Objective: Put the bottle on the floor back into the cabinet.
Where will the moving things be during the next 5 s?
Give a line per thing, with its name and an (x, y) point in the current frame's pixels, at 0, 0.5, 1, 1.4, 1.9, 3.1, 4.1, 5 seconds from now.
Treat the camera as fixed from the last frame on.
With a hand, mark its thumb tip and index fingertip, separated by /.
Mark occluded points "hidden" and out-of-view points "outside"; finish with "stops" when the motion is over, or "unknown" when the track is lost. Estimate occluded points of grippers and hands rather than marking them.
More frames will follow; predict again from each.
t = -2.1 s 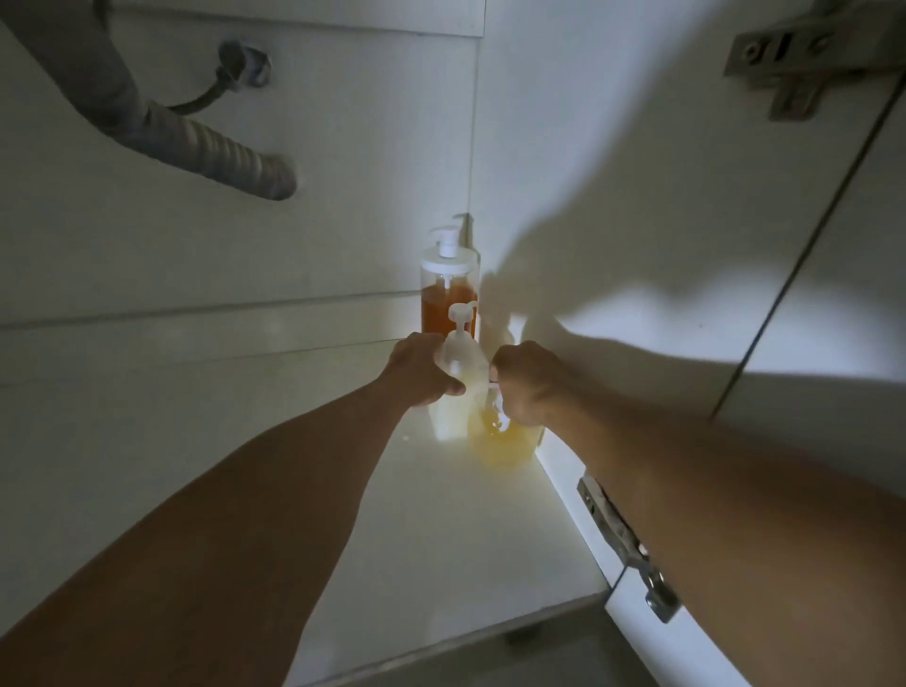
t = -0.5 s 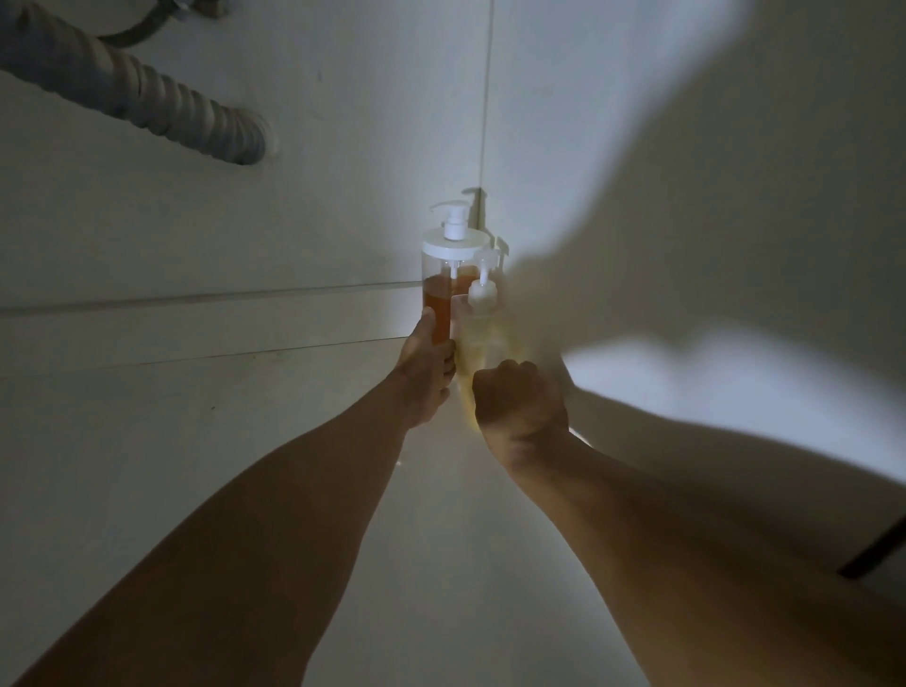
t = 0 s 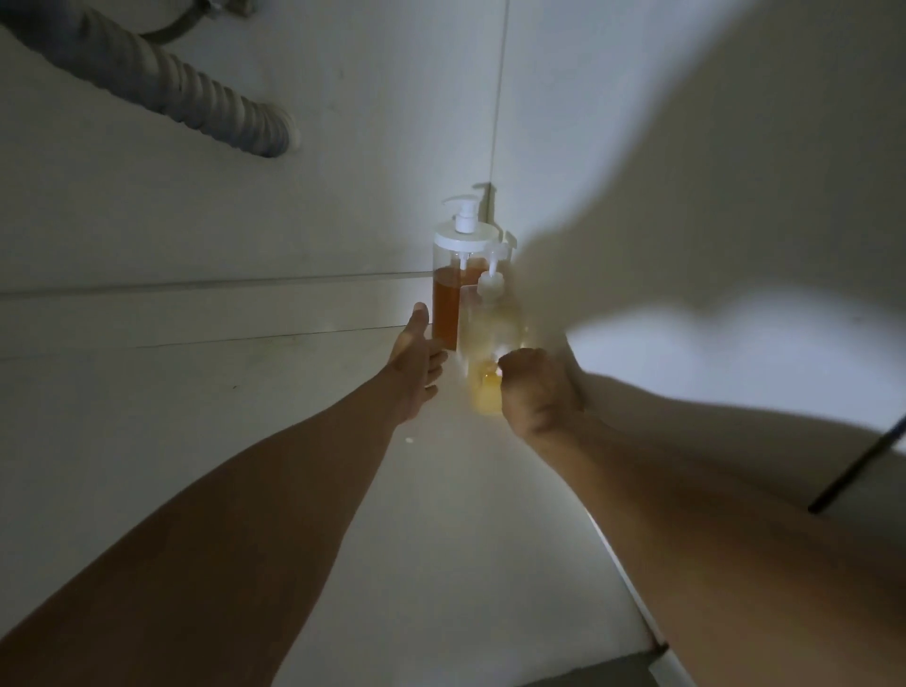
square blue pump bottle: hidden outside outside outside outside (425, 441) (452, 443) (524, 429)
small clear pump bottle: hidden outside outside outside outside (530, 429) (506, 393) (500, 390)
left hand: (420, 307)/(442, 342) (330, 515)/(340, 515) outside outside outside (435, 467)/(414, 402) (455, 469)/(420, 413) (546, 467)/(509, 427)
right hand: (516, 374)/(501, 368) (435, 514)/(436, 521) outside outside outside (522, 445)/(548, 410) (536, 374)/(547, 371) (551, 447)/(559, 421)

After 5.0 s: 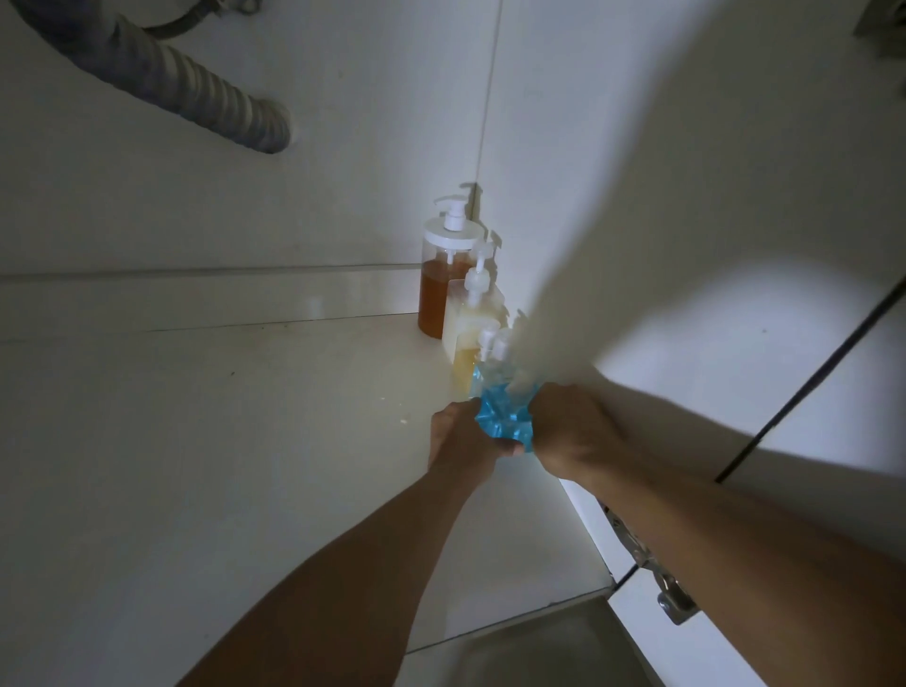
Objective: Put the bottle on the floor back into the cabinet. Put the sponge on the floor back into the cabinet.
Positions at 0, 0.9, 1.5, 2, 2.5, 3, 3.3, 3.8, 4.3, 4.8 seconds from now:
green and yellow sponge: outside outside outside outside outside (297, 574) (291, 439) (310, 363) (330, 327) (336, 327)
green and yellow sponge: outside outside outside outside outside (481, 514) (426, 390) (389, 344) (377, 322) (378, 324)
left hand: (526, 445)/(494, 411) (463, 483)/(475, 475) outside outside outside (264, 639)/(282, 544) (278, 484)/(284, 425) (295, 386)/(303, 345) (312, 343)/(319, 313) (311, 345)/(308, 316)
right hand: (532, 427)/(538, 405) (557, 462)/(533, 439) outside outside outside (512, 565)/(478, 443) (450, 422)/(419, 353) (404, 367)/(386, 316) (396, 324)/(383, 311) (395, 319)/(383, 309)

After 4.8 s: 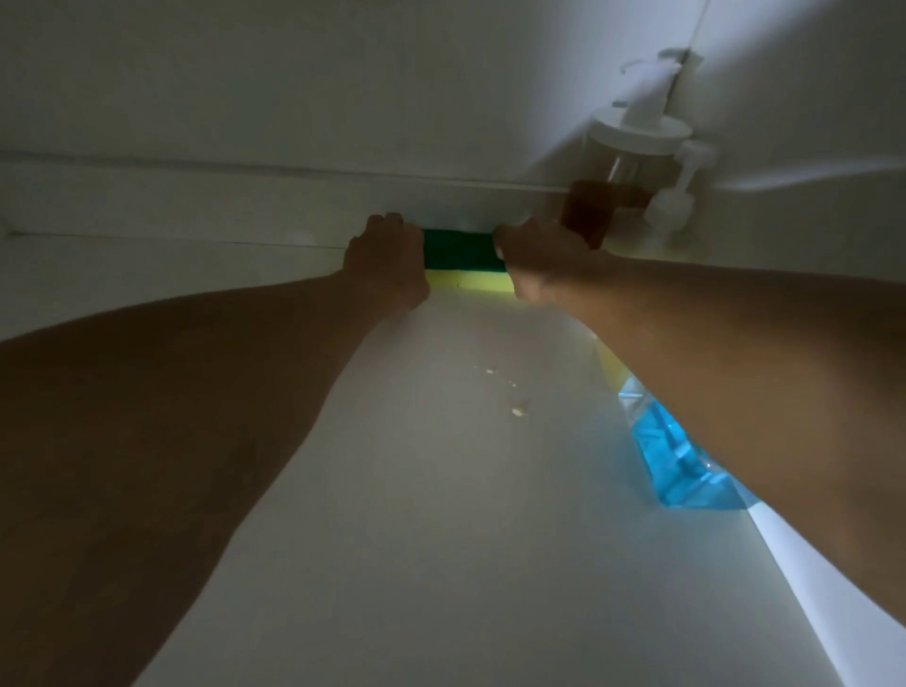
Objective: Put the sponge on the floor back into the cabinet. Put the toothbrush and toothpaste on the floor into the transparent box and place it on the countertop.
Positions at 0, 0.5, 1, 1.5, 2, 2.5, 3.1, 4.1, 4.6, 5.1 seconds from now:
green and yellow sponge: (439, 259) (422, 250) stops
left hand: (404, 279)/(405, 240) (330, 319)/(333, 239) outside unknown
right hand: (522, 257)/(505, 242) (491, 293)/(465, 273) outside unknown

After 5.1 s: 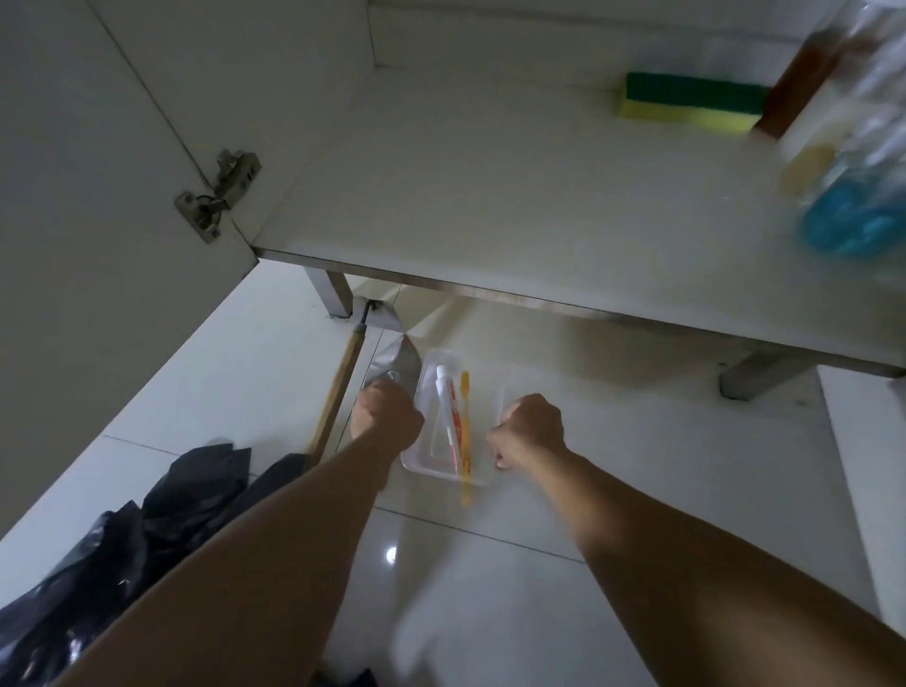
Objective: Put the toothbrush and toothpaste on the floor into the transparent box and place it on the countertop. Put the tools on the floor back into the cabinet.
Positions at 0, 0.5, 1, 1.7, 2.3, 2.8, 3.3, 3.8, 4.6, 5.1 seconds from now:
red and white toothpaste tube: (450, 419) (398, 379) hidden hidden hidden hidden hidden hidden hidden hidden
transparent plastic box: (452, 418) (419, 369) hidden hidden hidden hidden hidden hidden hidden hidden
trowel with wooden handle: (394, 368) (394, 368) (394, 368) (394, 368) (394, 368) (394, 368) (394, 368) (394, 368) (394, 368) (385, 410)
left hand: (408, 410)/(402, 405) (268, 388)/(260, 380) unknown
right hand: (493, 448)/(497, 437) (573, 454)/(563, 433) unknown

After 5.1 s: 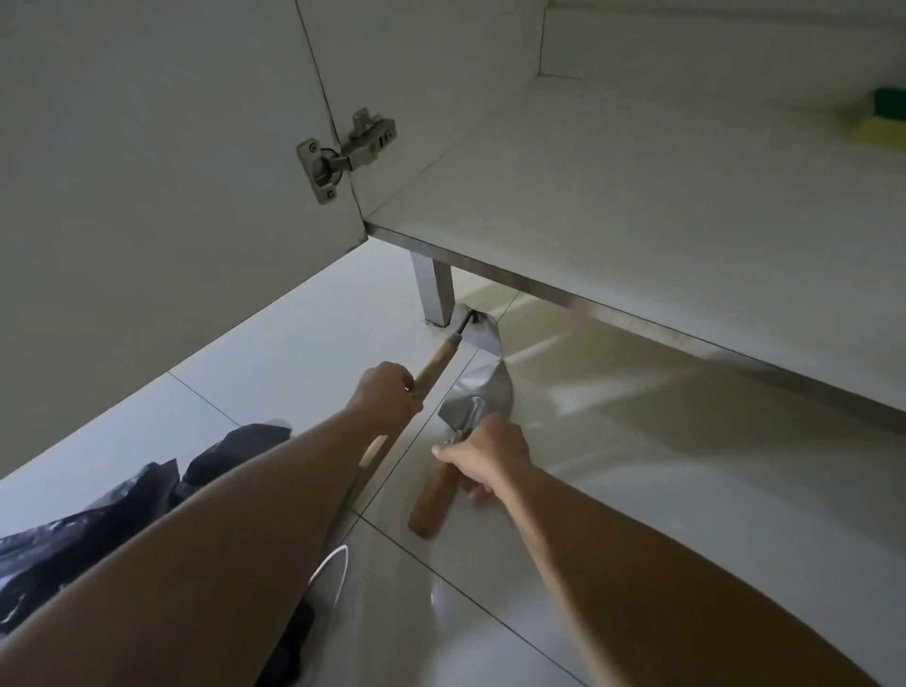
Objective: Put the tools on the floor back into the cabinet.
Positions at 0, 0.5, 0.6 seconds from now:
small hoe with long wooden handle: (402, 414) (378, 426) (354, 436)
trowel with wooden handle: (459, 442) (492, 452) (500, 457)
left hand: (417, 400)/(412, 393) (390, 407)/(394, 405) (364, 415)/(373, 412)
right hand: (435, 450)/(466, 446) (467, 474)/(491, 464) (474, 488)/(499, 474)

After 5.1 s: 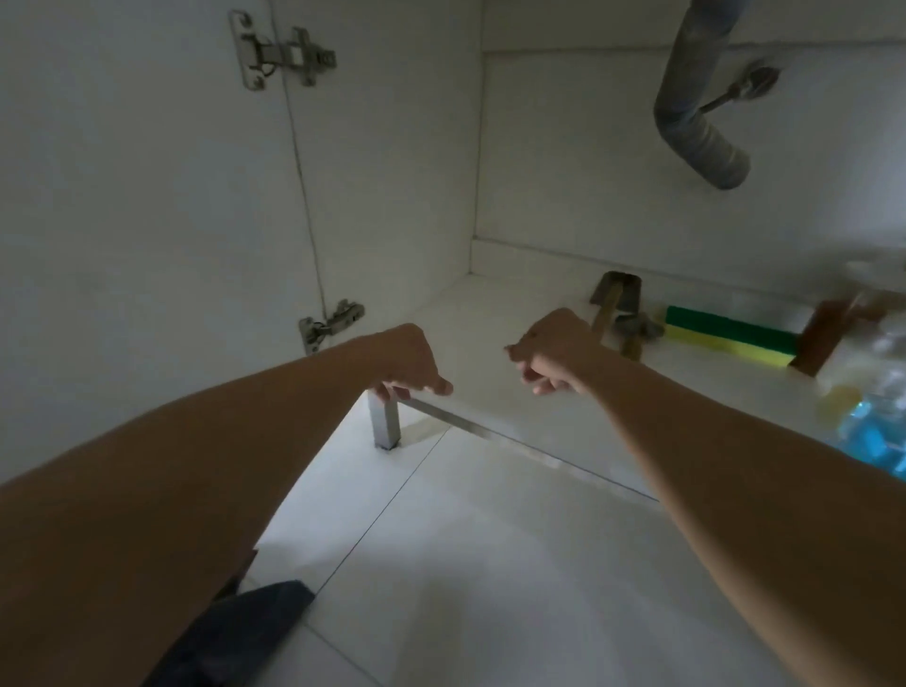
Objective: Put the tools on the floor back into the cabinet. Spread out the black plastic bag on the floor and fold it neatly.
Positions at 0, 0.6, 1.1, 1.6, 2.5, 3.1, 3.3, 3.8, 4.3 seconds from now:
black plastic bag: (241, 635) (241, 635) (241, 635) outside outside (285, 652) (401, 657) outside outside
left hand: (453, 389)/(429, 382) (214, 546)/(208, 528) (94, 628)/(147, 604) outside/(95, 681) outside (148, 511)/(116, 509) (201, 547)/(183, 568) (201, 588)/(215, 590) outside
right hand: (506, 353)/(521, 359) (311, 477)/(333, 470) (187, 643)/(224, 628) outside outside (539, 551)/(564, 549) (659, 600)/(656, 630) (713, 640)/(691, 626) outside

